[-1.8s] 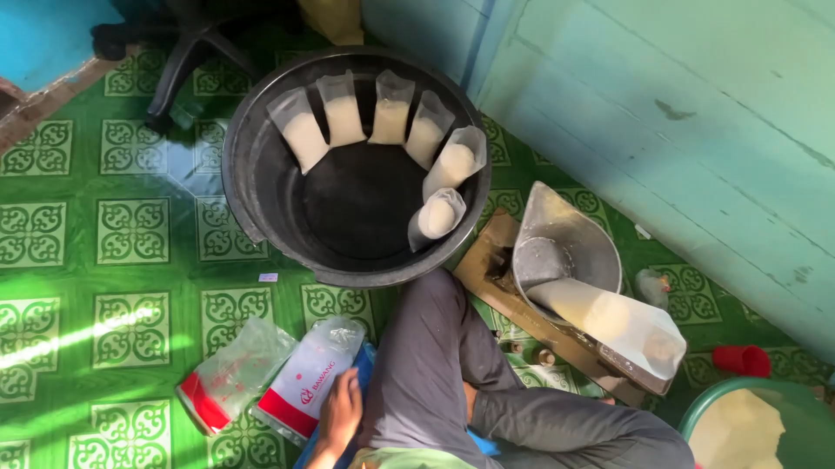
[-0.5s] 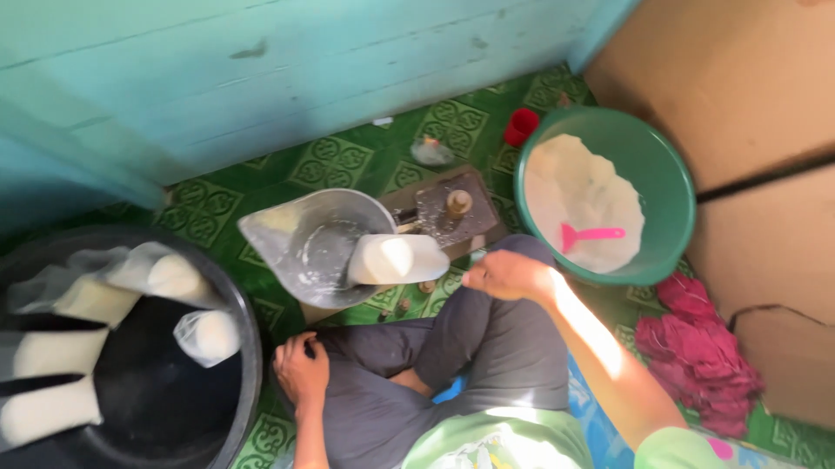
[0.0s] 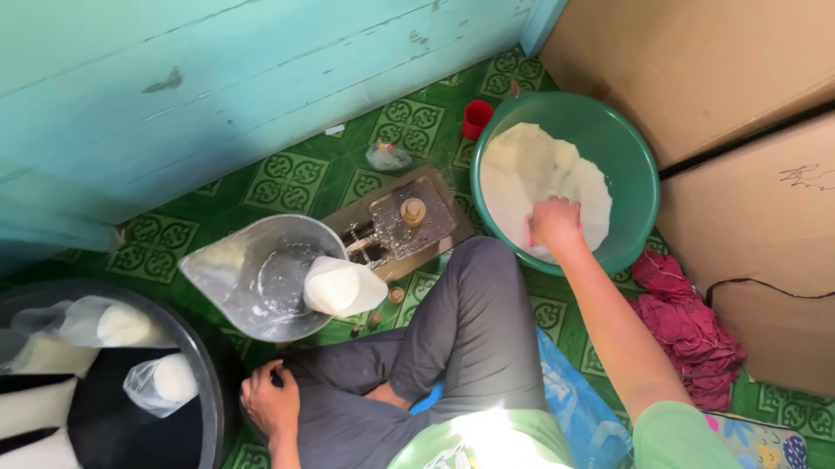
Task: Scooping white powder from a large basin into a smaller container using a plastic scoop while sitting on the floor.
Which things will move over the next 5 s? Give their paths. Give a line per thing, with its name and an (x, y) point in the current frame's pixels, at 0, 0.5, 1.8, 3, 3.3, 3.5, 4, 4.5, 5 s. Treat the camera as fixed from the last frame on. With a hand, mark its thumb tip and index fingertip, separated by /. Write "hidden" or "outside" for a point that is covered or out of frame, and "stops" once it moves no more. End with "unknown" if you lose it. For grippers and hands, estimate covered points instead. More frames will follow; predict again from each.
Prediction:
pink plastic scoop: (538, 232) (543, 218) (537, 201) (452, 297) (401, 335) (379, 340) (361, 333) (342, 334) (322, 330)
right hand: (532, 222)/(544, 222) (558, 238)/(559, 238) (555, 235)/(546, 225) (499, 314)/(480, 285) (446, 349)/(431, 319) (426, 354)/(408, 327) (406, 346)/(399, 321) (379, 343)/(381, 318) (345, 325)/(358, 309)

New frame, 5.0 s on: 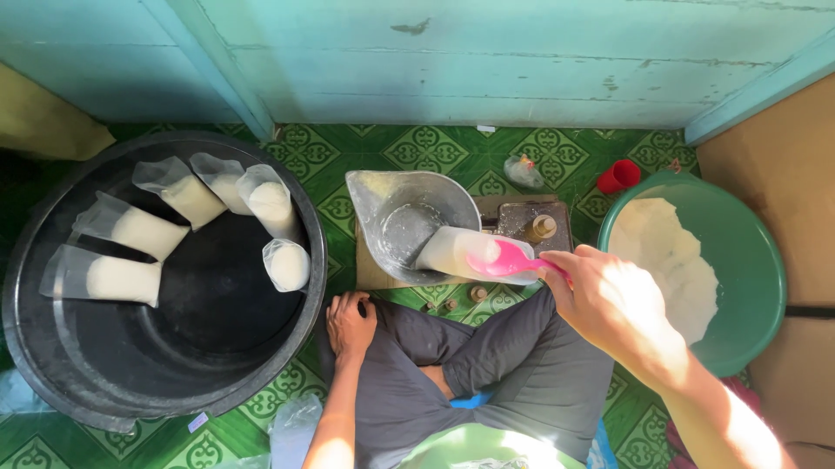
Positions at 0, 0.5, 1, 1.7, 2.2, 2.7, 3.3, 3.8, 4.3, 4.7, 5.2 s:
pink plastic scoop: (519, 263) (525, 263) (579, 270) (675, 279) (648, 292) (671, 269) (660, 279) (633, 265) (651, 277) (659, 279) (694, 282)
left hand: (364, 303)/(367, 301) (363, 303)/(367, 300) (367, 304)/(367, 299) (364, 307)/(365, 300) (366, 304)/(367, 298) (365, 305)/(365, 300) (364, 306)/(364, 301) (365, 305)/(365, 299) (398, 313)/(401, 306) (475, 336)/(484, 323) (469, 336)/(467, 330)
right hand: (544, 268)/(544, 264) (554, 270)/(555, 268) (618, 292)/(612, 279) (669, 320)/(675, 302) (648, 330)/(650, 316) (667, 307)/(669, 290) (666, 317)/(663, 301) (637, 302)/(634, 284) (655, 318)/(654, 301) (671, 322)/(668, 307) (715, 317)/(721, 299)

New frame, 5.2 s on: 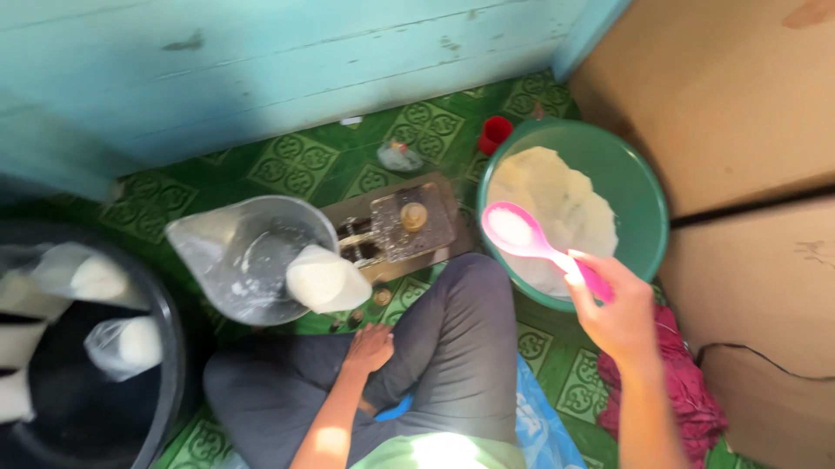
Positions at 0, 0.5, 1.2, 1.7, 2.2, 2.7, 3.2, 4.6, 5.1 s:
pink plastic scoop: (540, 248) (445, 310) (340, 314) (318, 303) (299, 299) (310, 306) (442, 288) (521, 247) (541, 239)
left hand: (390, 333)/(392, 325) (393, 333)/(389, 328) (391, 332)/(385, 327) (392, 333)/(386, 327) (388, 332)/(386, 325) (381, 333)/(382, 327) (381, 334)/(379, 329) (405, 322)/(387, 329) (406, 322)/(386, 331)
right hand: (566, 280)/(566, 261) (493, 343)/(474, 308) (379, 347)/(371, 315) (353, 325)/(348, 300) (328, 310)/(326, 294) (338, 319)/(341, 299) (489, 321)/(479, 297) (533, 275)/(532, 261) (557, 273)/(555, 260)

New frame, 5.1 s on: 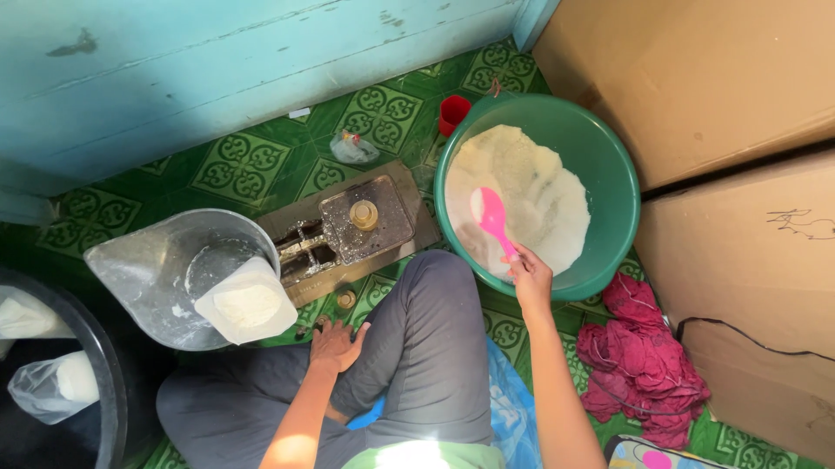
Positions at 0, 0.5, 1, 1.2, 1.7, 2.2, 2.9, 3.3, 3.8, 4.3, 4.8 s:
pink plastic scoop: (496, 224) (500, 231) (461, 261) (396, 322) (283, 355) (244, 344) (229, 329) (226, 327) (209, 335) (220, 338) (274, 323)
right hand: (513, 258)/(511, 244) (519, 262)/(519, 246) (498, 295)/(493, 267) (445, 355)/(435, 321) (320, 380)/(317, 351) (279, 370)/(287, 341) (268, 354)/(257, 325) (270, 355)/(251, 324) (264, 357)/(228, 340) (274, 355)/(243, 339) (323, 361)/(292, 327)

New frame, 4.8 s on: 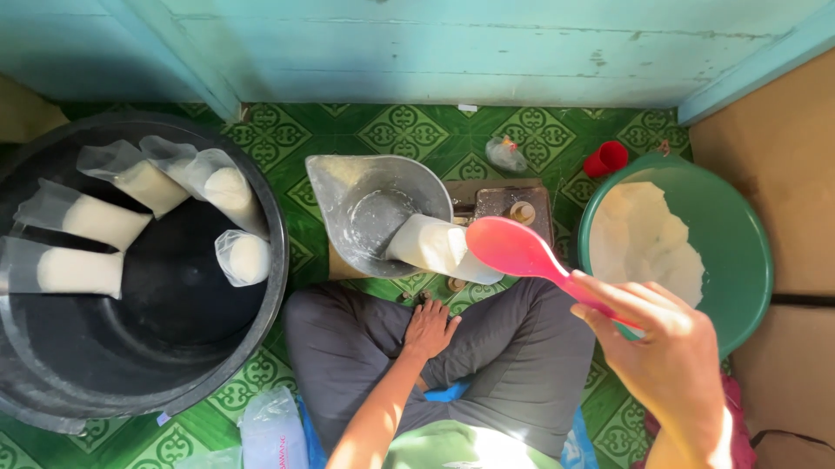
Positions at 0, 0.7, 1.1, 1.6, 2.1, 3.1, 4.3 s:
pink plastic scoop: (548, 267) (656, 241) (643, 274) (617, 267) (629, 263) (655, 277) (522, 290)
right hand: (581, 313)/(577, 275) (674, 280)/(679, 263) (652, 303)/(652, 292) (624, 302)/(621, 286) (637, 299)/(637, 282) (664, 316)/(677, 296) (557, 321)/(554, 296)

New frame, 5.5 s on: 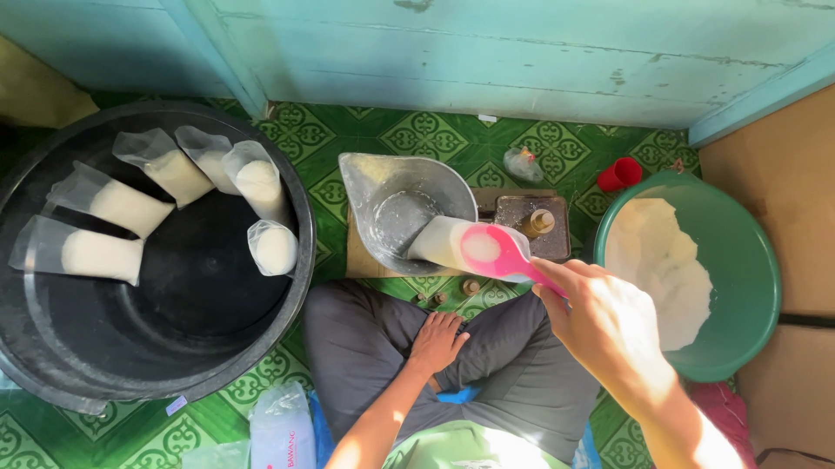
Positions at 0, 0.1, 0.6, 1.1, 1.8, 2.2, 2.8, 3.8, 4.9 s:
pink plastic scoop: (511, 259) (511, 257) (514, 258) (595, 254) (718, 282) (653, 284) (638, 283) stops
left hand: (466, 334)/(458, 318) (465, 334)/(458, 318) (465, 334)/(458, 317) (465, 335)/(459, 317) (472, 334)/(465, 320) (470, 336)/(465, 319) (461, 344)/(459, 322) (454, 348)/(456, 327) (452, 349)/(455, 328)
right hand: (545, 291)/(535, 264) (543, 287)/(532, 262) (551, 288)/(536, 265) (608, 305)/(599, 270) (699, 325)/(695, 308) (628, 301)/(640, 302) (628, 269)/(646, 268) (493, 267)/(500, 263) (530, 246)/(530, 233)

